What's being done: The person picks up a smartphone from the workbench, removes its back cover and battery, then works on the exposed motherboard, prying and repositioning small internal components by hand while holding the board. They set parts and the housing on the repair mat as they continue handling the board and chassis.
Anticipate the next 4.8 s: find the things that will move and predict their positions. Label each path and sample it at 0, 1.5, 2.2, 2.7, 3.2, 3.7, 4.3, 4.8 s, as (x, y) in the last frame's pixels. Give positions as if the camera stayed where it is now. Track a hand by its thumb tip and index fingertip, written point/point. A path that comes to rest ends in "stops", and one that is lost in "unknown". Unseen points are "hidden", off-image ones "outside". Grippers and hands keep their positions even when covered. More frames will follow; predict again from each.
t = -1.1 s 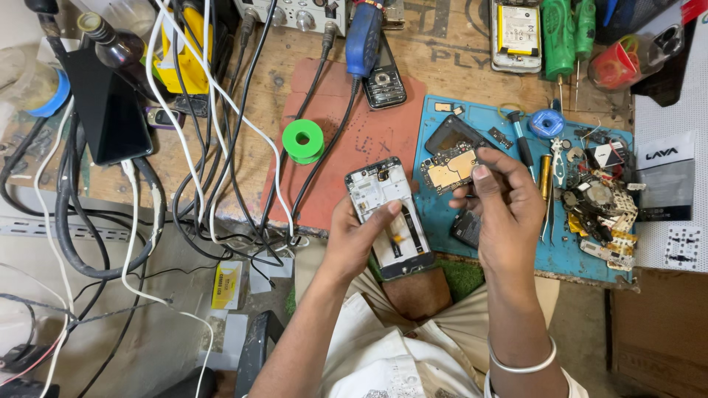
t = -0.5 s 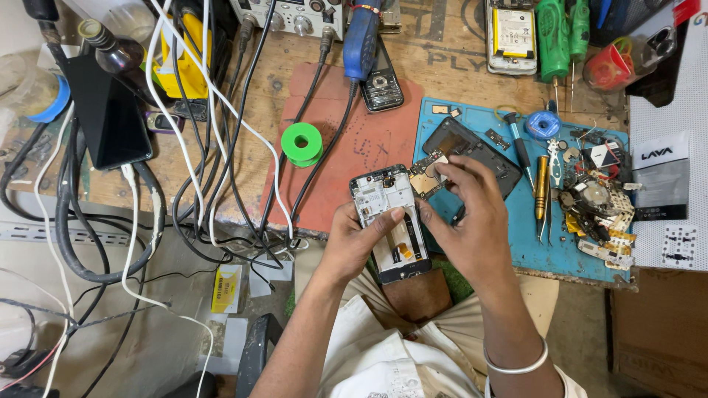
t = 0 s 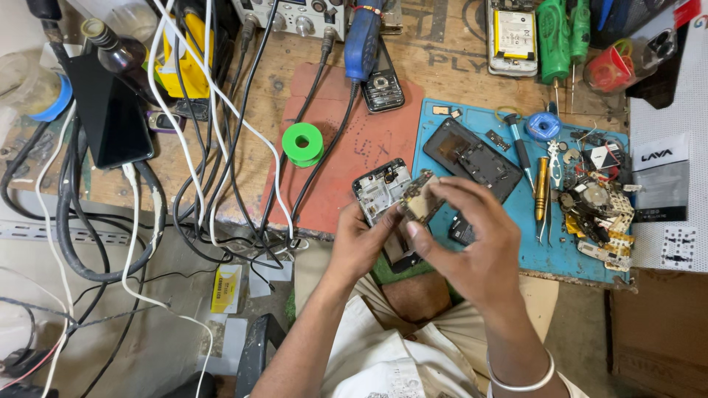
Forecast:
small motherboard with copper-colored shields: (419, 201) (394, 198) (396, 196) (397, 197) (395, 197) (396, 195) (396, 197) (412, 193)
left hand: (396, 212)/(401, 199) (396, 217)/(400, 199) (400, 219)/(402, 198) (400, 217)/(402, 198) (400, 218)/(401, 196) (401, 215)/(403, 196) (401, 217)/(393, 182) (402, 216)/(386, 173)
right hand: (413, 227)/(435, 185) (387, 226)/(411, 193) (392, 225)/(415, 191) (392, 226)/(415, 189) (388, 226)/(412, 190) (388, 224)/(413, 189) (388, 225)/(411, 189) (411, 218)/(424, 188)

